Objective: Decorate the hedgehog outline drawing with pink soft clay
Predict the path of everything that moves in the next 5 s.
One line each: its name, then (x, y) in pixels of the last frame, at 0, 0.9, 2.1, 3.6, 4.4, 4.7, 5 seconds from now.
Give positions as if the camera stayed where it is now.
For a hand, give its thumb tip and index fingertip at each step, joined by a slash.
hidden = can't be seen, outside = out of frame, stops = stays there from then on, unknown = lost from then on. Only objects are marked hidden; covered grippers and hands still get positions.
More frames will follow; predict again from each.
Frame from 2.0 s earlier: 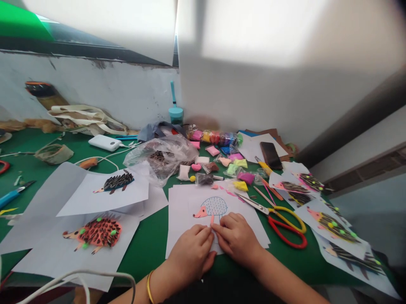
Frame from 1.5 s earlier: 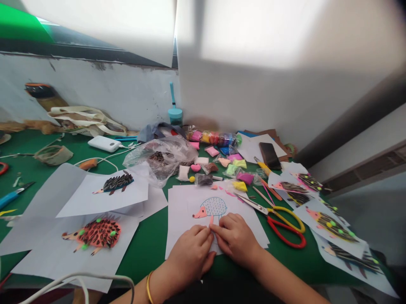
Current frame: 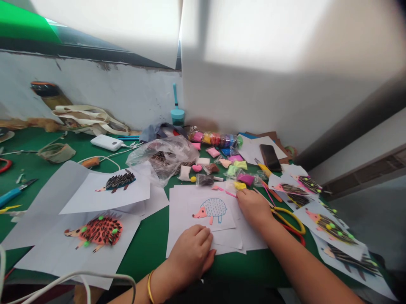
pink plastic sculpting knife: (232, 194) (226, 217) (221, 216) (221, 217) (221, 216) (223, 211) (223, 211)
left hand: (213, 249)/(215, 242) (212, 251)/(217, 233) stops
right hand: (242, 198)/(241, 199) (241, 218)/(232, 214) (228, 216)/(222, 215) (226, 218)/(222, 219) (227, 216)/(222, 217) (229, 212)/(223, 212) (228, 212)/(223, 212)

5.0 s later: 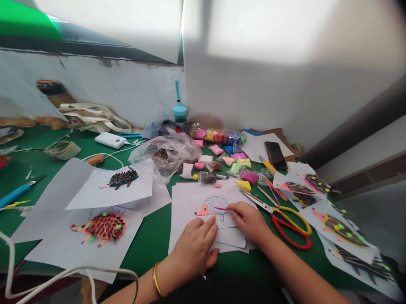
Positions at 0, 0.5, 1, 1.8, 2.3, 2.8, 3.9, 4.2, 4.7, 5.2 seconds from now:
pink plastic sculpting knife: (225, 209) (225, 209) (225, 210) (223, 223) (221, 224) (221, 225) (229, 212) (231, 206) (231, 193) (232, 194)
lump of pink soft clay: (218, 186) (218, 186) (218, 186) (218, 186) (218, 186) (218, 186) (218, 186) (218, 186) (218, 186) (219, 201)
left hand: (213, 250)/(219, 229) (217, 251)/(220, 226) (213, 253)/(215, 221) (213, 252)/(214, 228) (213, 252)/(214, 228) (213, 251)/(215, 228) (214, 253)/(221, 227) (216, 253)/(222, 225) (217, 251)/(220, 225) (213, 222)/(211, 216)
right hand: (231, 210)/(225, 210) (231, 210)/(225, 209) (231, 210)/(225, 210) (229, 221)/(225, 223) (226, 223)/(227, 227) (227, 225)/(226, 230) (234, 212)/(232, 214) (239, 209)/(233, 205) (228, 192)/(225, 186) (219, 202)/(219, 201)

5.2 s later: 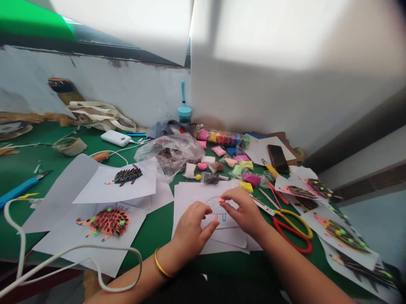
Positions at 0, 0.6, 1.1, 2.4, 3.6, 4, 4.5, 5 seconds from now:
lump of pink soft clay: (221, 201) (218, 216) (225, 211) (221, 187) stops
tiny piece of pink clay: hidden hidden (207, 211) (198, 207) hidden hidden hidden hidden
left hand: (216, 221)/(213, 215) (217, 216)/(214, 223) (207, 214)/(205, 222) (198, 208)/(199, 202) (209, 221)/(206, 226) (206, 218)/(212, 211) (205, 221)/(204, 223) (200, 223)/(205, 214)
right hand: (221, 202)/(222, 201) (221, 220)/(218, 220) (225, 211)/(225, 213) (233, 212)/(227, 208) (230, 212)/(223, 205) stops

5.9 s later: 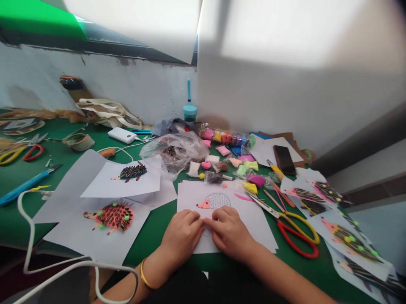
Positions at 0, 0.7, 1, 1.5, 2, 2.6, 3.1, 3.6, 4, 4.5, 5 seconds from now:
left hand: (202, 225)/(204, 225) (198, 223)/(201, 222) (197, 222)/(200, 222) (196, 222)/(202, 221) stops
right hand: (215, 228)/(204, 221) (213, 230)/(205, 220) (209, 227)/(201, 215) (210, 226)/(203, 215) (212, 232)/(204, 222) (207, 234)/(201, 220) (212, 234)/(205, 221) (205, 228)/(200, 214) (207, 230)/(202, 214) (207, 235)/(202, 217) (209, 235)/(203, 219)

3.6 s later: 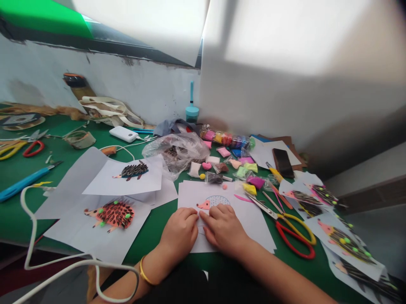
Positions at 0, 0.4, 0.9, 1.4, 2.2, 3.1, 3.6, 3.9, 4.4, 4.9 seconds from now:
tiny piece of pink clay: (200, 214) (201, 215) (200, 217) (202, 218) stops
right hand: (205, 227)/(200, 213) (207, 229)/(202, 214) (207, 234)/(201, 217) (208, 235)/(203, 218) (213, 236)/(206, 222) (211, 233)/(205, 218) stops

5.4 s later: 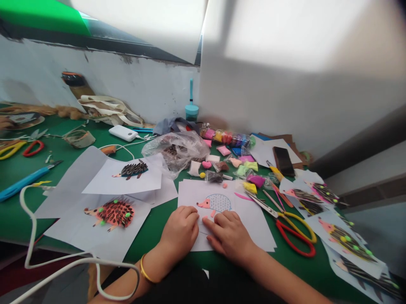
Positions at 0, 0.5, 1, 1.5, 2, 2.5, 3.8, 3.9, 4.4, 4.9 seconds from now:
tiny piece of pink clay: (204, 220) (204, 219) (204, 219) (205, 218) (202, 213) (202, 214) (222, 211) stops
left hand: (195, 220)/(200, 218) (195, 220)/(200, 219) (195, 220)/(200, 218) (195, 221)/(200, 219) (195, 220)/(201, 218) (195, 221)/(200, 219) (217, 232)/(218, 231) stops
right hand: (208, 236)/(204, 221) (209, 233)/(205, 219) (209, 233)/(204, 219) (213, 224)/(207, 215) (210, 221)/(202, 214) (210, 220)/(204, 217) (226, 211)/(223, 212) (226, 212)/(222, 213) (227, 215)/(222, 212) (224, 212)/(222, 214)

